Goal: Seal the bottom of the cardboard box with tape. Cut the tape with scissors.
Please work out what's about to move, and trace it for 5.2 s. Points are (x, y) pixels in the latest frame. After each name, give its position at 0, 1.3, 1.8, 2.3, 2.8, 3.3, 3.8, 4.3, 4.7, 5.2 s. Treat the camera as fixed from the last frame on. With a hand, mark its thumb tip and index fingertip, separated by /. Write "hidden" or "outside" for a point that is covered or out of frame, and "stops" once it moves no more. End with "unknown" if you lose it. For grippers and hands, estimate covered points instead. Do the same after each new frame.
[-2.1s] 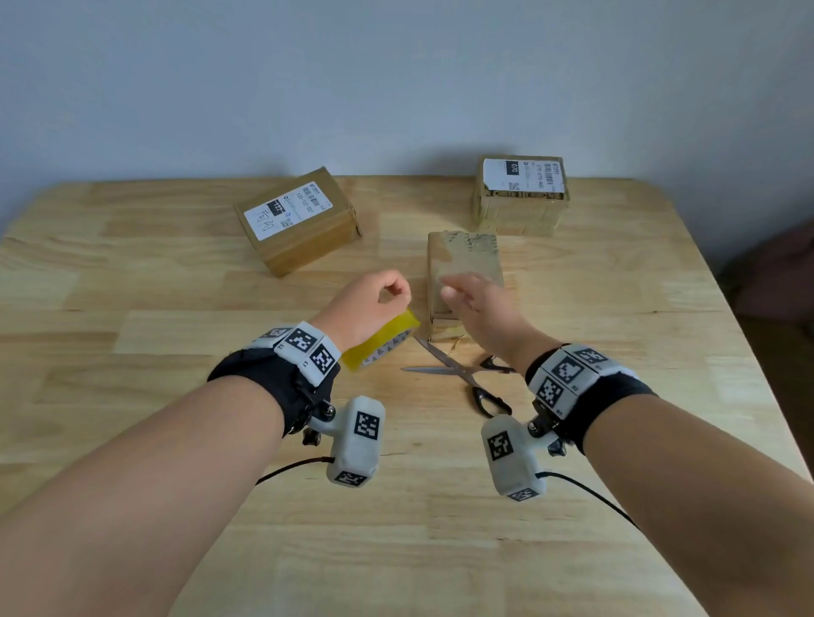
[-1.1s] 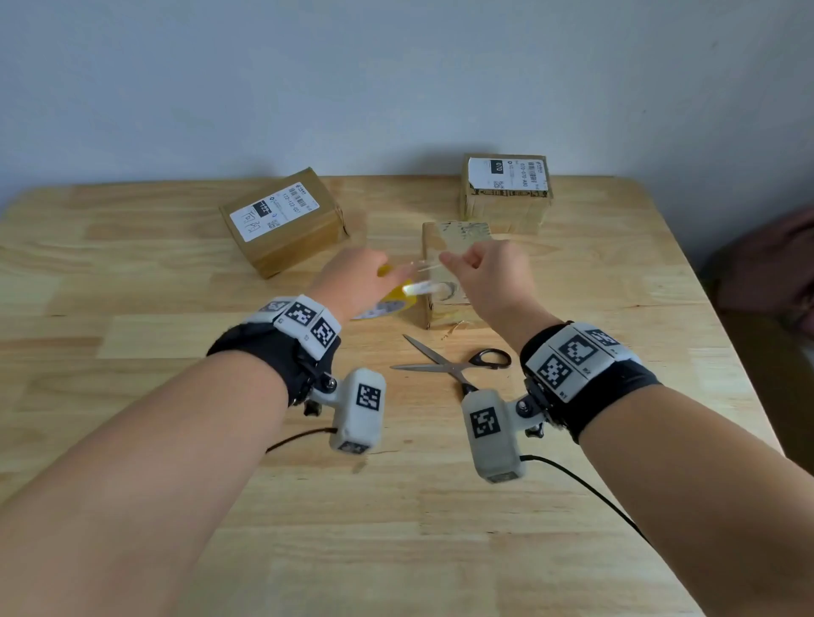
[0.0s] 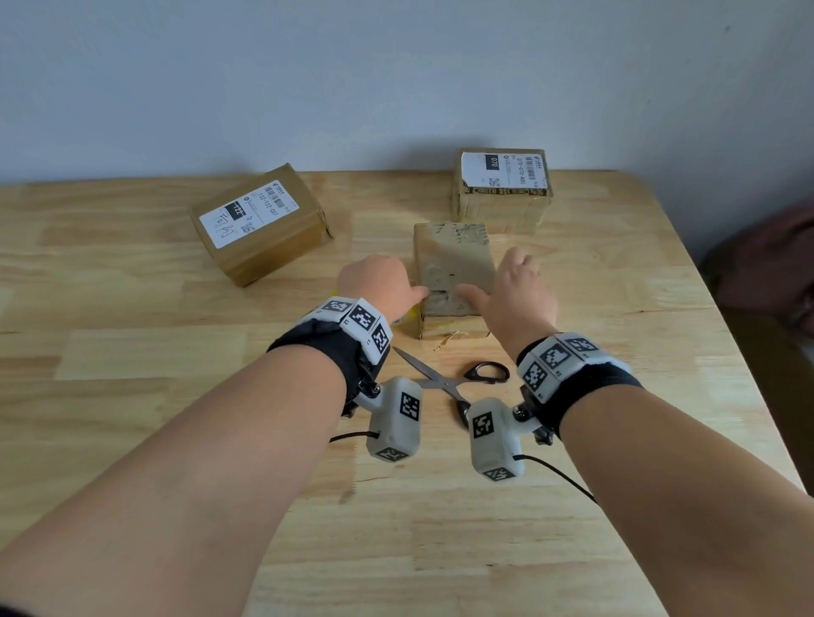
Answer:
small taped cardboard box: (454, 275) (440, 272) (437, 276) (433, 275) (434, 272) (434, 273) (450, 329) stops
yellow tape roll: (411, 310) (369, 337) (375, 338) (374, 344) (381, 337) (380, 337) (382, 343) (384, 360) (386, 364) (394, 386)
black-handled scissors: (448, 384) (448, 384) (448, 384) (448, 384) (448, 384) (448, 384) (448, 384) (449, 382) (491, 389) (482, 403)
left hand: (428, 285)/(389, 303) (393, 304)/(353, 320) (398, 306)/(361, 323) (391, 305)/(359, 322) (405, 298)/(369, 316) (403, 300)/(370, 321) (401, 304)/(370, 325) (401, 321)/(372, 339) (399, 322)/(400, 327) (401, 338)/(403, 344)
right hand: (469, 281)/(508, 262) (431, 305)/(438, 266) (421, 293)/(449, 258) (425, 297)/(449, 255) (426, 297)/(449, 255) (427, 300)/(449, 257) (458, 307)/(456, 283) (467, 411)/(470, 367) (514, 397)/(507, 383) (470, 411)/(486, 430)

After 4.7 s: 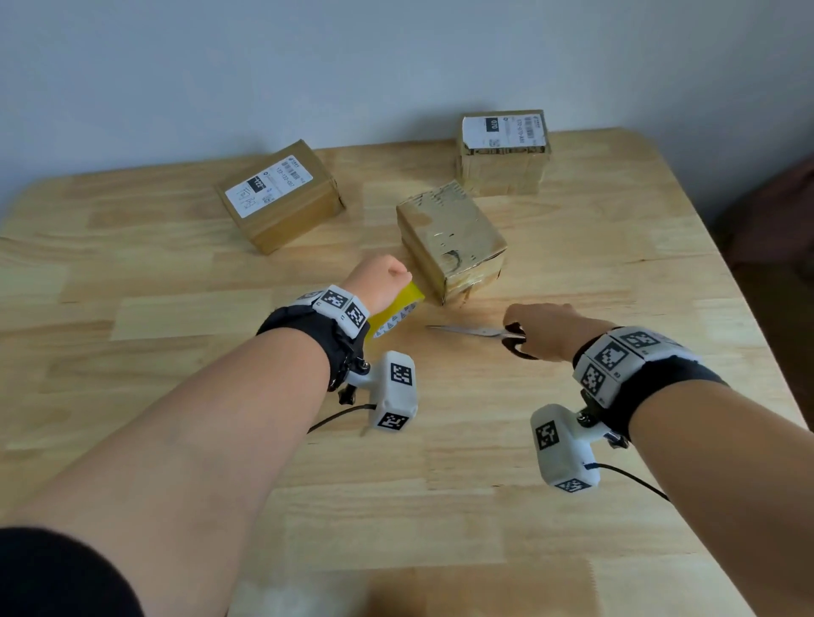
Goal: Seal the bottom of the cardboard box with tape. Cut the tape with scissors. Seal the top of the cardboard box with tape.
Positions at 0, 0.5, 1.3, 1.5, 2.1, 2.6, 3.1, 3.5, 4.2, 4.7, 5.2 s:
yellow tape roll: (396, 312) (403, 331) (399, 327) (404, 326) (391, 307) (405, 313) (391, 321) (387, 333) (388, 330) (398, 299) (348, 295)
black-handled scissors: (493, 335) (483, 340) (464, 331) (464, 330) (477, 325) (463, 343) (468, 340) stops
left hand: (405, 271)/(407, 279) (407, 286)/(410, 291) (414, 295)/(410, 300) (415, 296)/(405, 299) (413, 288)/(405, 301) (420, 286)/(413, 298) (412, 289)/(410, 298) (410, 285)/(414, 291) (412, 276)/(412, 282) (415, 276)/(410, 280) (397, 307)/(398, 267)
right hand: (514, 338)/(509, 328) (470, 345)/(488, 365) (450, 338)/(466, 347) (449, 343)/(468, 346) (462, 342)/(481, 340) (449, 369)/(473, 354) (477, 358)/(477, 334) (418, 302)/(414, 304) (429, 272)/(442, 242) (425, 279)/(422, 278) (433, 297)/(439, 304)

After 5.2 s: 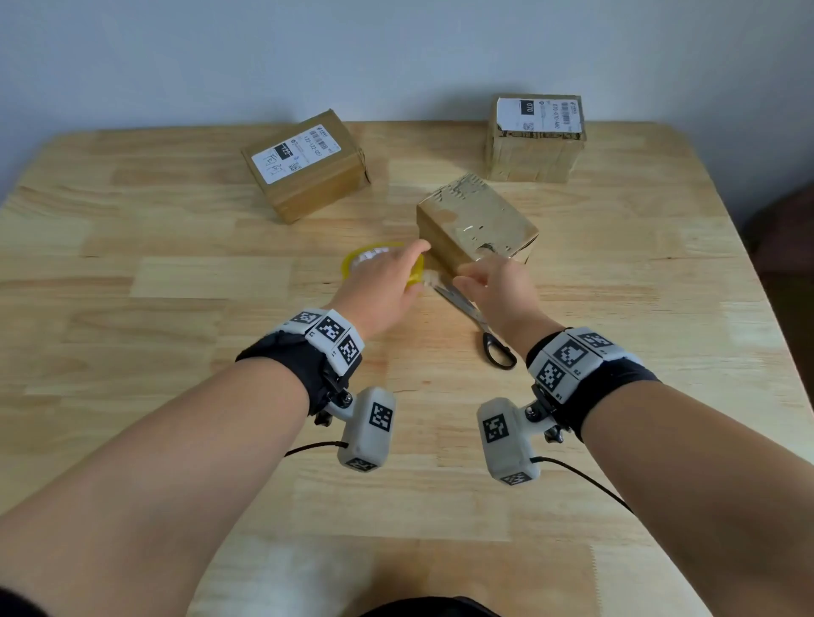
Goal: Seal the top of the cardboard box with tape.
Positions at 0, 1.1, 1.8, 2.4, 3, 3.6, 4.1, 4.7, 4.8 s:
small taped cardboard box: (476, 229) (478, 215) (467, 204) (465, 214) (444, 232) (460, 262) (466, 271) stops
yellow tape roll: (379, 263) (395, 284) (395, 284) (395, 284) (395, 284) (359, 270) (481, 200) (506, 231) (497, 231)
left hand: (422, 282)/(425, 242) (455, 238)/(450, 205) (434, 232)/(413, 218) (436, 225)/(410, 198) (400, 246)/(394, 262) (369, 280)/(355, 288) (458, 203)/(443, 189) (435, 166)/(430, 174) (426, 177)/(423, 183)
right hand: (458, 276)/(463, 283) (471, 257)/(485, 215) (504, 203)/(518, 216) (511, 215)/(517, 191) (447, 257)/(448, 200) (490, 287)/(450, 228) (466, 181)/(466, 195) (499, 165)/(508, 212) (490, 165)/(500, 208)

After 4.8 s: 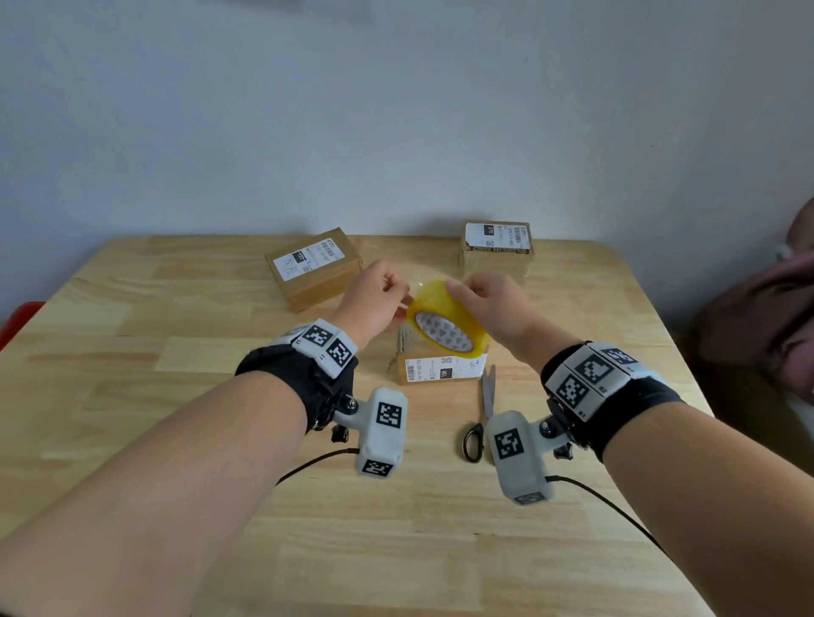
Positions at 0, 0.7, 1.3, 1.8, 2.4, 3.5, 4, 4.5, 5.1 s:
small taped cardboard box: (440, 357) (440, 357) (440, 357) (445, 351) (448, 353) (452, 347) (399, 351) stops
yellow tape roll: (446, 319) (453, 312) (444, 314) (441, 306) (436, 306) (506, 327) (449, 331) (463, 350) (457, 348)
left hand: (404, 282)/(402, 286) (376, 324)/(379, 319) (383, 349)/(383, 341) (401, 326)/(402, 337) (420, 336)/(410, 317) (444, 328)/(438, 298) (392, 314)/(391, 298) (403, 319)/(387, 313) (397, 330)/(385, 297)
right hand: (447, 276)/(456, 304) (430, 285)/(444, 285) (425, 290)/(439, 299) (422, 293)/(443, 294) (416, 289)/(448, 298) (482, 312)/(510, 315) (431, 308)/(453, 317) (416, 330)/(467, 340) (418, 335)/(466, 342)

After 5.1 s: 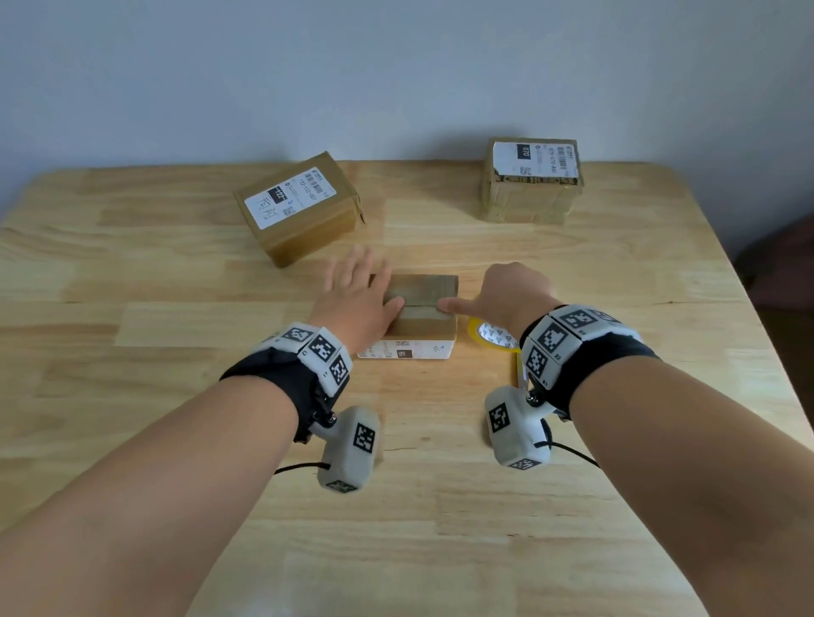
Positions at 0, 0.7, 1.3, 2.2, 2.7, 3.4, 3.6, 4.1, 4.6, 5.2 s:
small taped cardboard box: (408, 317) (440, 316) (406, 318) (411, 311) (437, 332) (410, 328) (416, 326) (446, 334) stops
yellow tape roll: (496, 331) (477, 262) (477, 272) (483, 322) (460, 290) (457, 283) (479, 289) (473, 290) (544, 300) (544, 331)
left hand: (410, 297)/(392, 251) (460, 340)/(406, 257) (400, 340)/(379, 263) (458, 340)/(430, 240) (431, 349)/(391, 268) (395, 349)/(378, 283) (397, 345)/(385, 279) (421, 328)/(410, 286) (428, 328)/(418, 286) (426, 327)/(419, 285)
right hand: (437, 303)/(500, 312) (453, 223)/(493, 240) (402, 221)/(466, 236) (431, 276)/(475, 298) (413, 255)/(447, 272) (385, 254)/(438, 259) (413, 261)/(469, 257) (427, 268)/(469, 259) (474, 276)/(536, 274) (482, 302)/(549, 310)

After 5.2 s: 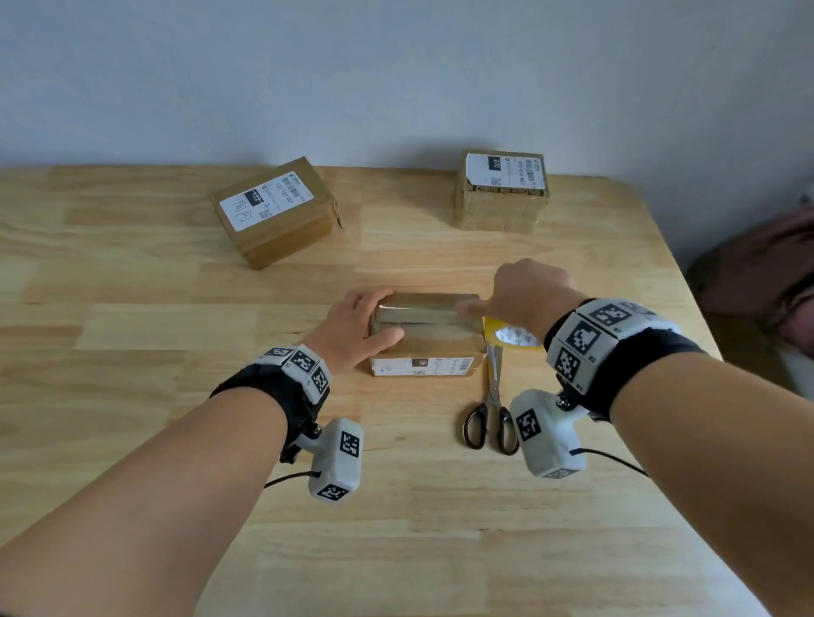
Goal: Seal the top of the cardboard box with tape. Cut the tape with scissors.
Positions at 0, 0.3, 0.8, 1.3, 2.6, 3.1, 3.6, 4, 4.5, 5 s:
small taped cardboard box: (426, 335) (409, 340) (391, 341) (394, 343) (400, 334) (365, 322) (368, 321) (385, 290) (398, 270) (407, 268)
yellow tape roll: (513, 332) (501, 342) (471, 342) (474, 363) (420, 282) (457, 307) (453, 324) (427, 361) (409, 350) (409, 350)
left hand: (401, 329)/(395, 288) (390, 334)/(379, 288) (403, 369)/(372, 281) (406, 373)/(379, 284) (422, 347)/(400, 268) (359, 347)/(343, 273) (360, 346)/(347, 269) (387, 303)/(378, 266) (401, 288)/(389, 252) (402, 292)/(400, 255)
right hand: (455, 304)/(517, 312) (439, 316)/(500, 323) (411, 304)/(472, 321) (411, 332)/(475, 348) (376, 238)/(414, 242) (389, 268)/(452, 276) (395, 287)/(443, 299) (409, 292)/(436, 336) (465, 326)/(470, 348) (494, 401)/(500, 385)

